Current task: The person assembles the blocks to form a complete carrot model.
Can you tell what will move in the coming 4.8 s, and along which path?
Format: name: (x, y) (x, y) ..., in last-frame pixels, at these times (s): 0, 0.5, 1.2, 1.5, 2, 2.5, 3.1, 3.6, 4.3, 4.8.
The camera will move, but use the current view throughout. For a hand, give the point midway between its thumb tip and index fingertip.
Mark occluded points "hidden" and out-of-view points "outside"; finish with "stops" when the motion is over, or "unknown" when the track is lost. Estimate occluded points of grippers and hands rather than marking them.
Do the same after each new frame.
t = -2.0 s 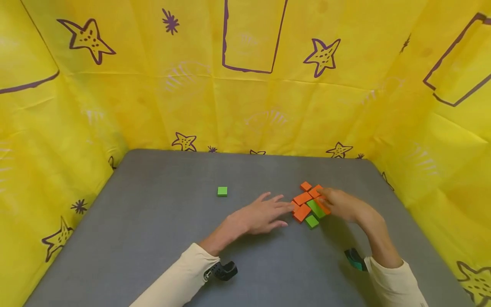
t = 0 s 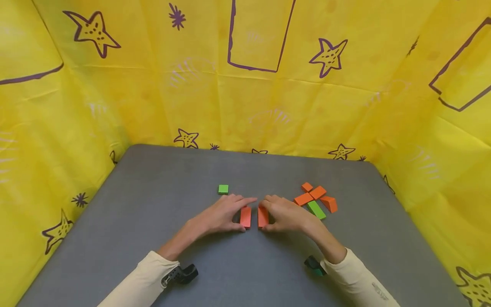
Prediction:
orange rectangular block: (303, 199) (303, 199) (303, 199) (303, 199) (303, 199) (299, 199) (288, 199) (283, 197) (275, 213) (267, 218)
left hand: (249, 217) (250, 216) (250, 214) (250, 214) (249, 216) (248, 234) stops
right hand: (259, 222) (250, 223) (249, 222) (248, 222) (253, 216) (299, 210) (282, 200) (277, 200) (270, 218) (261, 224)

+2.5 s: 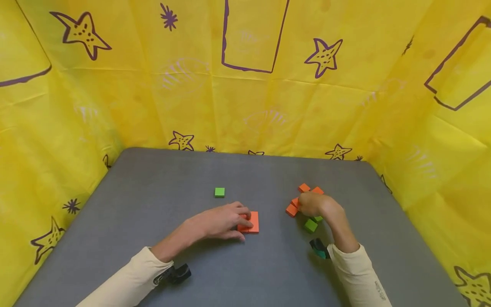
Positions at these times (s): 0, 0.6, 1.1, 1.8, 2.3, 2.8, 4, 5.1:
orange rectangular block: (296, 201) (286, 200) (281, 199) (272, 216) (264, 221) stops
small orange square block: (304, 188) (304, 188) (304, 188) (304, 188) (304, 188) (304, 188) hidden (295, 193)
right hand: (297, 212) (279, 202) (274, 202) (267, 220) (258, 227) (258, 227) (275, 193) (293, 195)

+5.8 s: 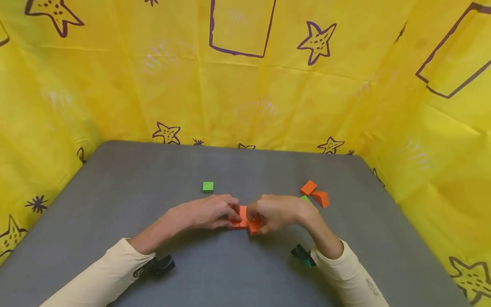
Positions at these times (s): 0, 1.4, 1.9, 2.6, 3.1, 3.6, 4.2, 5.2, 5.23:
small orange square block: (254, 228) (239, 232) stops
small orange square block: (284, 206) (284, 206) (283, 207) (281, 209) (279, 212) (267, 222) (251, 232) stops
right hand: (254, 231) (239, 238) (262, 208) (283, 212) (280, 216) (265, 229) (248, 237) (257, 213) (260, 208)

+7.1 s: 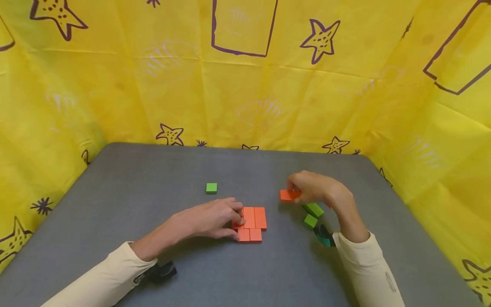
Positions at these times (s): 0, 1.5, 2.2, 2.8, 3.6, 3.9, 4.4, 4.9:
orange rectangular block: (290, 195) (245, 249) (246, 248) stops
right hand: (293, 200) (245, 257) (243, 255) (245, 256) (244, 256) (244, 255) (243, 255) (250, 235)

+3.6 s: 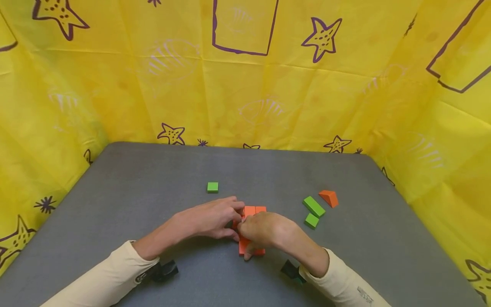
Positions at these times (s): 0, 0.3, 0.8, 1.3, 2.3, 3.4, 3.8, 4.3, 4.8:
orange triangular block: (330, 198) (330, 198) (330, 198) (330, 198) (330, 198) (322, 193) (322, 194) (322, 194) (284, 217)
right hand: (246, 256) (245, 255) (245, 255) (251, 234) (326, 200) (325, 201) (328, 201) (326, 195) (288, 222)

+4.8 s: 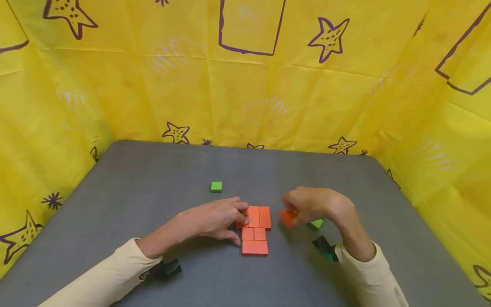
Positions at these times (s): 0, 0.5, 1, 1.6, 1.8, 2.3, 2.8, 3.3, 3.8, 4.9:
orange triangular block: (288, 217) (252, 255) (251, 256) (252, 257) stops
long green rectangular block: (318, 208) (318, 208) (318, 208) (318, 208) (318, 207) (318, 207) (313, 197) (288, 182) (257, 197) (253, 201)
right hand: (292, 222) (257, 265) (252, 268) (254, 260) (277, 229) (320, 211) (317, 203) (288, 185) (258, 199) (255, 201)

